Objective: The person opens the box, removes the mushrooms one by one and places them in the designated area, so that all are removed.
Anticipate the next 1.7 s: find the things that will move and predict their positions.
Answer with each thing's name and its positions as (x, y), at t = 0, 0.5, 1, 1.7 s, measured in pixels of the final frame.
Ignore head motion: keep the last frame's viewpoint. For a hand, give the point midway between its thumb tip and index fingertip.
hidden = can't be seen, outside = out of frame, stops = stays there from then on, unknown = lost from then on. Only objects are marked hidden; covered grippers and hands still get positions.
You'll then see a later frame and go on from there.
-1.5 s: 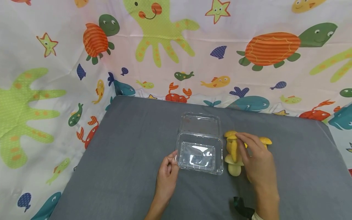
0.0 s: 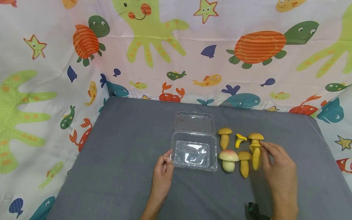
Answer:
slender yellow toy mushroom with a small cap: (256, 156) (256, 160) (258, 162) (259, 165)
right hand: (261, 145) (261, 148) (262, 151) (261, 152)

